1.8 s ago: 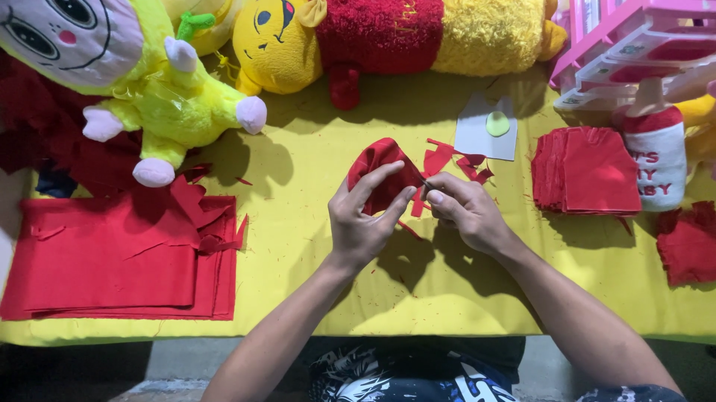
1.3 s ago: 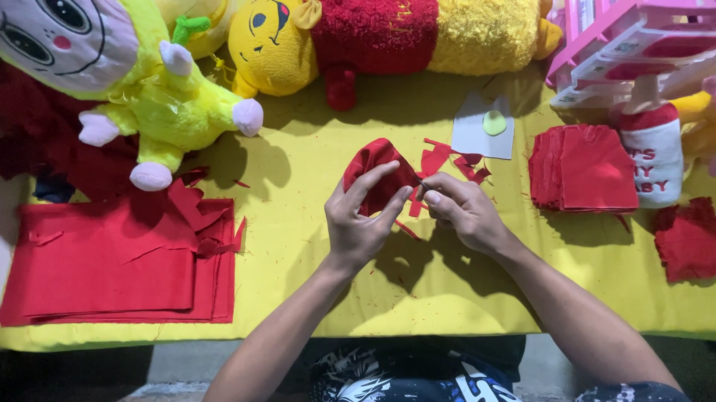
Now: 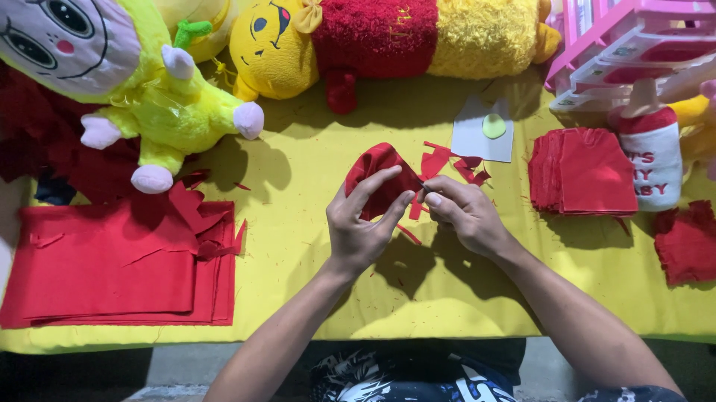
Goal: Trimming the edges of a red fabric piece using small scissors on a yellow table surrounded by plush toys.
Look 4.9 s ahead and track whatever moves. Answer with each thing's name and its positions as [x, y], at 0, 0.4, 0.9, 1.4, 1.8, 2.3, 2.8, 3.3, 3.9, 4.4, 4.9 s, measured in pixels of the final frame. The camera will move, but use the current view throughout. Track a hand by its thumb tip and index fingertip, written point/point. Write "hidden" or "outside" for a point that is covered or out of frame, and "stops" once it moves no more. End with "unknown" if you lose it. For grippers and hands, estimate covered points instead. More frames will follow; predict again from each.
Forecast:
small dark scissors: [426, 193] [430, 193] [428, 192] [430, 191] [430, 190] [431, 191] [432, 191] [432, 191] [434, 193] [432, 195] [442, 193]
left hand: [411, 193]/[396, 168] [414, 196]/[400, 172] [413, 195]/[398, 171] [415, 197]/[402, 173] [416, 197]/[401, 173] [418, 198]/[403, 173] [422, 200]/[408, 175] [420, 201]/[407, 174] [423, 203]/[409, 174] [415, 199]/[403, 171] [408, 194]/[399, 171]
right hand: [432, 194]/[418, 199] [433, 195]/[418, 196] [433, 195]/[415, 197] [434, 196]/[418, 199] [432, 196]/[417, 201] [433, 194]/[417, 199] [435, 198]/[421, 203] [435, 197]/[420, 203] [437, 197]/[426, 205] [434, 204]/[423, 208] [450, 195]/[427, 198]

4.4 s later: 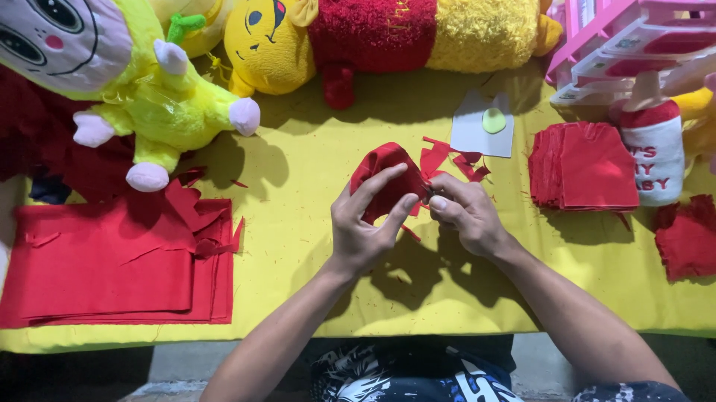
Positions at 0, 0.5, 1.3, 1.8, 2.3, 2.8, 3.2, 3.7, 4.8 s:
left hand: [414, 196]/[402, 168] [408, 191]/[398, 168] [405, 190]/[395, 168] [411, 191]/[403, 169] [418, 197]/[408, 172] [420, 198]/[409, 174] [417, 197]/[407, 172] [420, 197]/[410, 174] [421, 199]/[417, 179]
right hand: [434, 200]/[422, 205] [450, 191]/[426, 194] [440, 198]/[422, 190] [434, 195]/[413, 186] [437, 189]/[419, 180] stops

